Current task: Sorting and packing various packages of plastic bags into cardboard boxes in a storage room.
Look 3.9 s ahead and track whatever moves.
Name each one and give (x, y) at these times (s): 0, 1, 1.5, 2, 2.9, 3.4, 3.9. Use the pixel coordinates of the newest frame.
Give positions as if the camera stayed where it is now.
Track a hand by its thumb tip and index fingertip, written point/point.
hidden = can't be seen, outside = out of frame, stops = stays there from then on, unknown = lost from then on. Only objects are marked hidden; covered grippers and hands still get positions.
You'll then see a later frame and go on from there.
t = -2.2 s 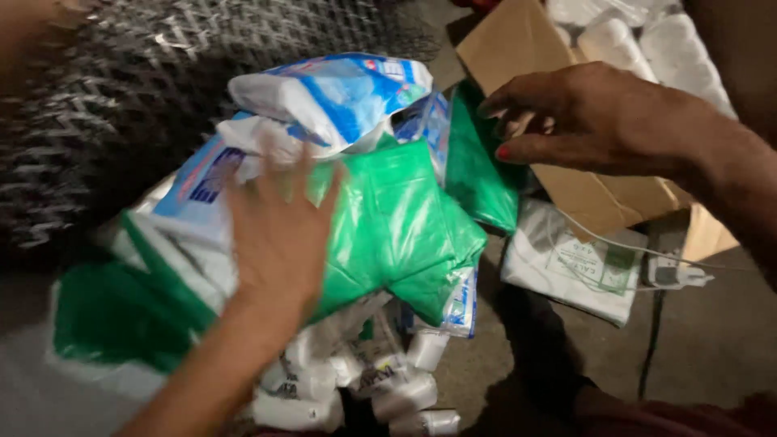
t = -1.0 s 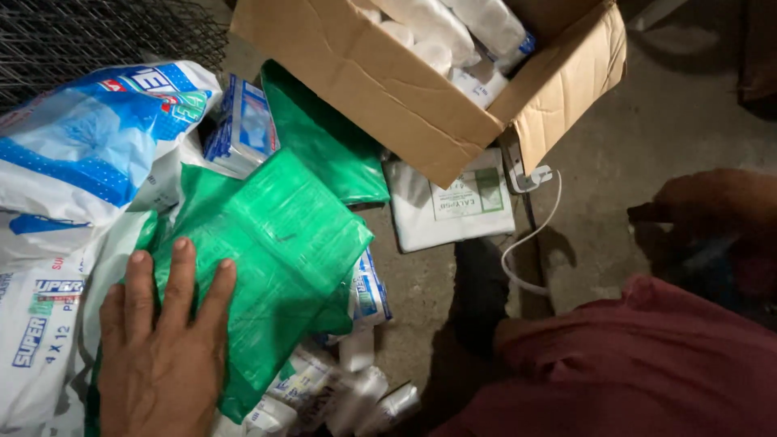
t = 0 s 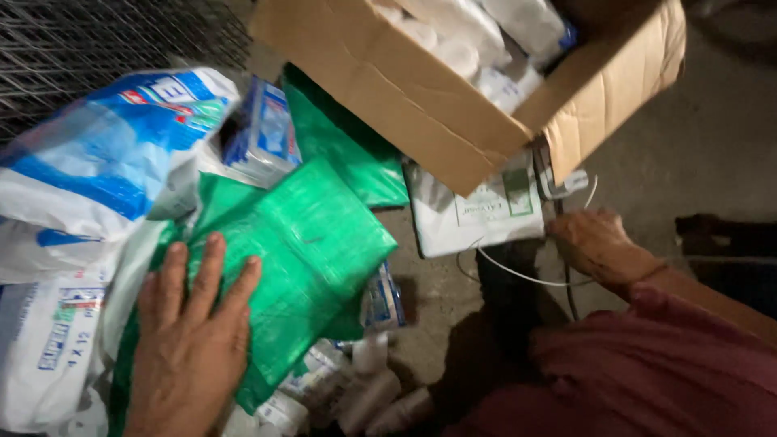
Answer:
open cardboard box: (474, 73) (504, 53) (481, 62) (464, 70) (496, 44) (483, 47) (463, 51)
thin white cable: (534, 279) (458, 192) stops
left hand: (247, 316)/(255, 264) (298, 345)/(260, 294) (303, 339)/(264, 282) (298, 344)/(262, 288) (311, 346)/(279, 262) (298, 301)/(287, 255) (260, 305)/(264, 276)
right hand: (558, 256)/(549, 245) (466, 152)/(454, 104) unknown

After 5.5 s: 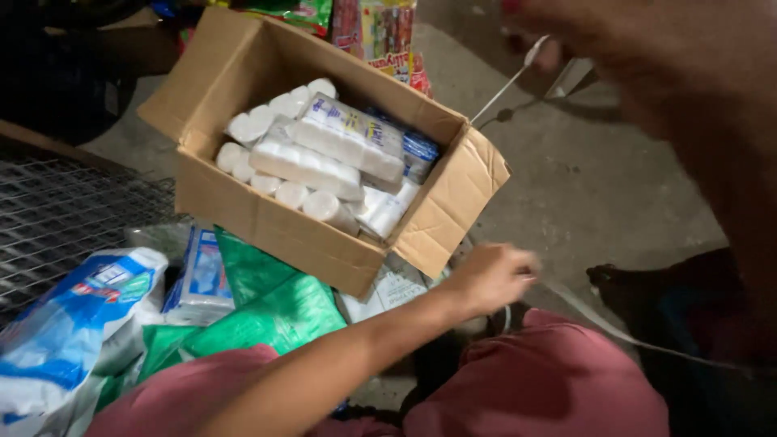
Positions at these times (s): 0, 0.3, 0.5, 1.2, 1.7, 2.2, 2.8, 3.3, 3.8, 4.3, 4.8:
white pack of plastic bag rolls: (352, 136) (352, 136) (352, 136) (354, 143) (343, 160) (357, 155) (342, 135) (254, 172) (231, 192) (222, 213) (221, 223)
open cardboard box: (328, 152) (328, 152) (328, 152) (339, 164) (329, 172) (327, 161) (312, 185) stops
thin white cable: (571, 301) (623, 278) (409, 331) (409, 331) (409, 331) (409, 331) (409, 331) (409, 331) (409, 331) hidden hidden
left hand: (535, 281)/(540, 273) (568, 273)/(568, 241) (436, 249)/(437, 233) (283, 164)/(279, 163) (290, 244)/(287, 220) (295, 233)/(295, 234) (242, 172)/(232, 168) (198, 184)/(192, 153) (96, 166)/(138, 155) (77, 195)/(100, 176) (57, 184)/(88, 174)

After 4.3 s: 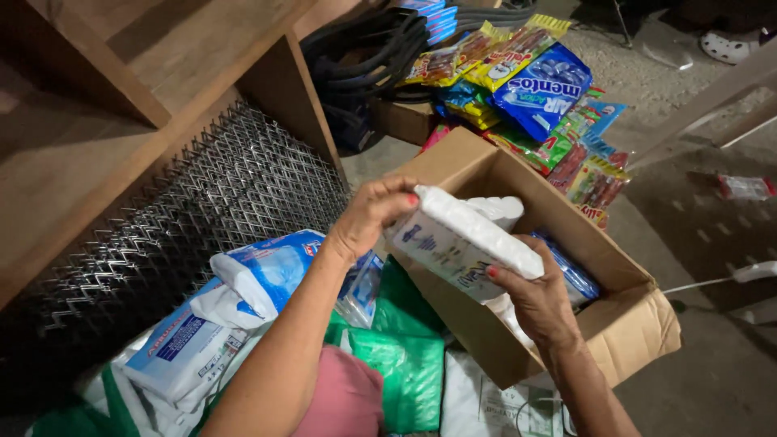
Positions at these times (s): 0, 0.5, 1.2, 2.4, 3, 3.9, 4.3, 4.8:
white pack of plastic bag rolls: (461, 243) (456, 248) (457, 242) (188, 231) outside (46, 59) (44, 56) (33, 62)
left hand: (411, 191)/(424, 187) (408, 181)/(418, 183) (416, 184)/(418, 184) (12, 201)/(44, 188) outside (61, 90)/(16, 65) (59, 107)/(21, 66) (110, 133)/(2, 79)
right hand: (492, 272)/(504, 241) (490, 274)/(498, 244) (496, 270)/(497, 243) (287, 277)/(293, 202) (9, 256)/outside (87, 150)/(57, 67) (90, 149)/(101, 105) (90, 142)/(90, 121)

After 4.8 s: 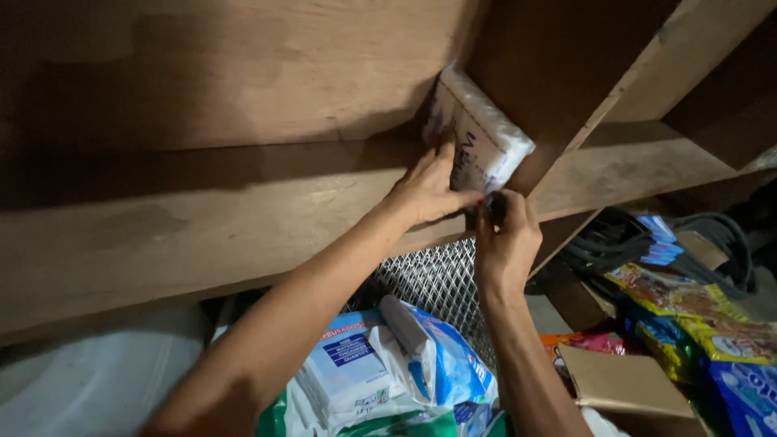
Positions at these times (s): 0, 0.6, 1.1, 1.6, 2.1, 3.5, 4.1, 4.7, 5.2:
white pack of plastic bag rolls: (480, 136) (485, 141) (507, 117) stops
white pack of plastic bag rolls: hidden hidden hidden hidden outside outside (632, 377) (542, 352) (474, 293)
left hand: (479, 197)/(445, 128) (489, 217)/(459, 143) (483, 226)/(478, 175) (467, 223)/(476, 179) (554, 399)/(570, 370) outside (614, 401)/(604, 360) (585, 397)/(550, 325) (523, 394)/(441, 275)
right hand: (483, 202)/(498, 193) (456, 268)/(488, 222) (494, 261)/(507, 214) (488, 263)/(491, 215) (568, 388)/(575, 372) outside (643, 435)/(614, 394) (558, 367)/(517, 343) (512, 316)/(473, 288)

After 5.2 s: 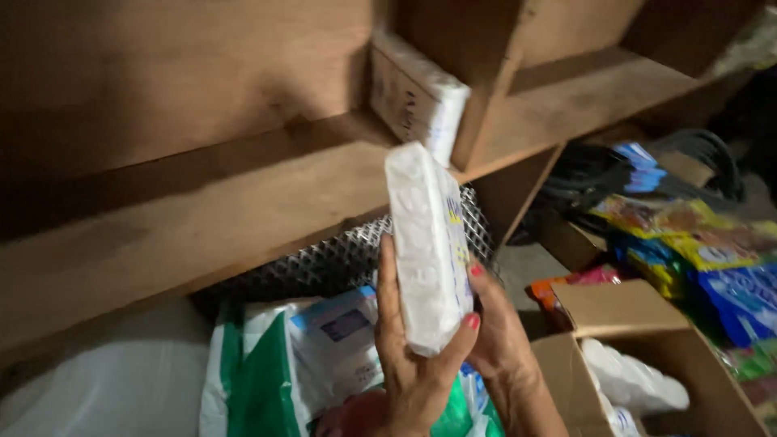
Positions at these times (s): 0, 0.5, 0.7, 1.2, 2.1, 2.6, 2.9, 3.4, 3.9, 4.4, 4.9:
white pack of plastic bag rolls: (429, 249) (379, 172) (388, 148) (399, 138) (392, 110) (391, 103) (389, 100) (388, 103) (384, 96) (383, 88) (383, 96)
left hand: (472, 319)/(392, 239) (442, 211)/(350, 171) (452, 183)/(358, 150) (464, 160)/(369, 133) (428, 155)/(375, 113) (416, 156)/(372, 110) (413, 154)/(372, 108) (415, 154)/(365, 109) (402, 145)/(372, 115) (399, 131)/(362, 104) (400, 129)/(368, 112)
right hand: (474, 264)/(440, 249) (445, 197)/(416, 189) (448, 220)/(439, 197) (432, 223)/(448, 189) (421, 182)/(441, 154) (415, 175)/(431, 164) (416, 168)/(428, 165) (415, 174)/(425, 161) (395, 209)/(403, 169) (395, 192)/(410, 146) (407, 197)/(409, 150)

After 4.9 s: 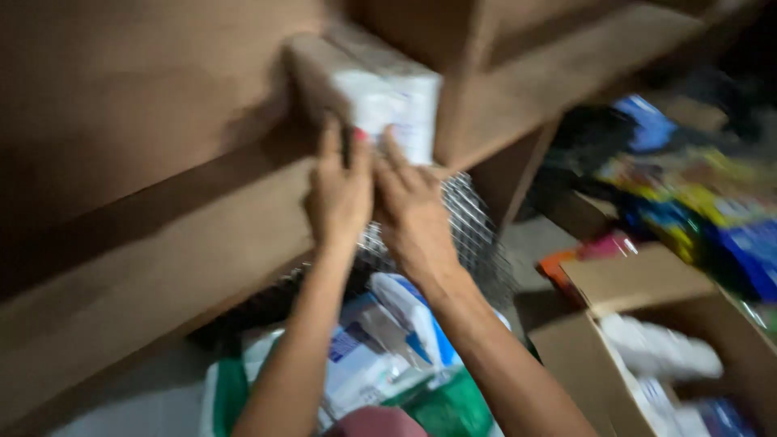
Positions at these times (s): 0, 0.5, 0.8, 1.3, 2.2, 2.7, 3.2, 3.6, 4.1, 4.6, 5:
white pack of plastic bag rolls: (340, 95) (366, 135) (363, 155) hidden hidden hidden hidden hidden hidden hidden hidden
white pack of plastic bag rolls: hidden outside outside outside outside outside (686, 436) (764, 388) (750, 426) outside outside
open cardboard box: (656, 358) (656, 358) (656, 358) outside outside outside outside (755, 410) (768, 404) stops
left hand: (364, 130)/(332, 113) (366, 158)/(347, 132) (370, 153)/(357, 148) (412, 219)/(389, 184) outside outside outside outside outside/(742, 413) (749, 397)/(737, 334) (690, 431)/(727, 408)
right hand: (383, 205)/(375, 153) (529, 301)/(566, 274) (583, 369)/(631, 347) (601, 353)/(610, 350) outside outside outside (758, 424)/outside outside outside outside

